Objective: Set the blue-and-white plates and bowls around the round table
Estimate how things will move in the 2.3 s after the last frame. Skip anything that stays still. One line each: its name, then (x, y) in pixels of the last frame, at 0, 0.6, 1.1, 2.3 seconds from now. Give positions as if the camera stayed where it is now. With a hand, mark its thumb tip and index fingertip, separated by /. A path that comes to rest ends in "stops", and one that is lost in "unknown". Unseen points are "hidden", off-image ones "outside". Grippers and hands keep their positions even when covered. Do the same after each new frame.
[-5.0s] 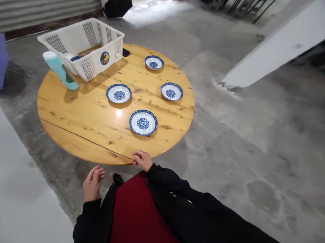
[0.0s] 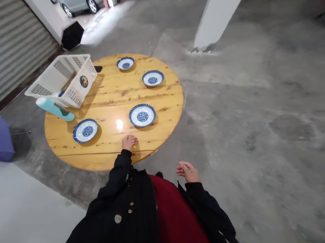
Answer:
left hand: (132, 131)/(133, 136) (139, 124)/(139, 127) (140, 127)/(141, 130) (150, 124)/(152, 128)
right hand: (179, 163)/(180, 164) (198, 157)/(198, 159) (193, 125)/(194, 128) (183, 81)/(183, 84)

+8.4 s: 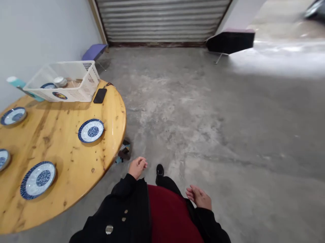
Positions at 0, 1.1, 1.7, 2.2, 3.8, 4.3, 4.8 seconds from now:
stack of blue-and-white bowls: hidden (55, 96) (55, 96) (55, 96) (59, 98) (45, 74) (112, 93)
left hand: (146, 162)/(146, 163) (136, 109)/(137, 110) (117, 99)/(119, 105) (97, 90)/(99, 95) unknown
right hand: (190, 189)/(191, 189) (167, 107)/(168, 109) (134, 88)/(136, 92) (120, 70)/(122, 73) (61, 97)/(60, 96) (47, 74)/(46, 74) unknown

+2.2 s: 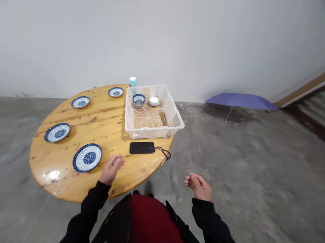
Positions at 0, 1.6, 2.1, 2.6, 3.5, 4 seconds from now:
stack of blue-and-white bowls: (139, 101) (140, 103) (142, 88) (106, 189) (55, 205) (69, 162)
right hand: (192, 174)/(191, 176) (142, 104)/(142, 103) (142, 91)/(143, 89) unknown

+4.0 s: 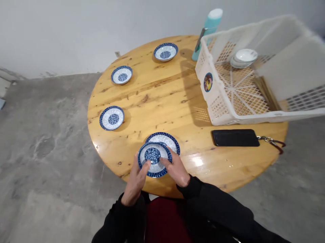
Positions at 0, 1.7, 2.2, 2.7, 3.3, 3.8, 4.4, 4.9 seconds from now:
stack of blue-and-white bowls: (155, 159) (148, 94) stops
blue-and-white bowl: hidden hidden (150, 90) (170, 113) (170, 149) (170, 150) (168, 150) (165, 150)
right hand: (160, 158)/(158, 147) (149, 96)/(150, 96) (156, 92)/(154, 92) (169, 116)/(167, 123) (169, 155)/(170, 163) (169, 155)/(168, 163) (167, 158)/(168, 164) (166, 160)/(167, 163)

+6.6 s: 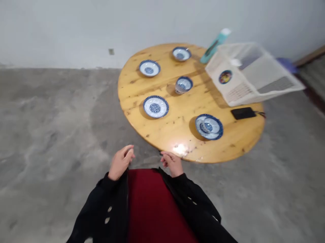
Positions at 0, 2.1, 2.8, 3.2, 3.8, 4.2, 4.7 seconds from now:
blue-and-white bowl: hidden (188, 80) (160, 104) (158, 105) stops
left hand: (134, 150)/(136, 147) (180, 75)/(183, 72) (151, 90)/(157, 95) (151, 90)/(154, 96) (139, 79)/(143, 84) (132, 78)/(135, 83) (130, 81)/(134, 86)

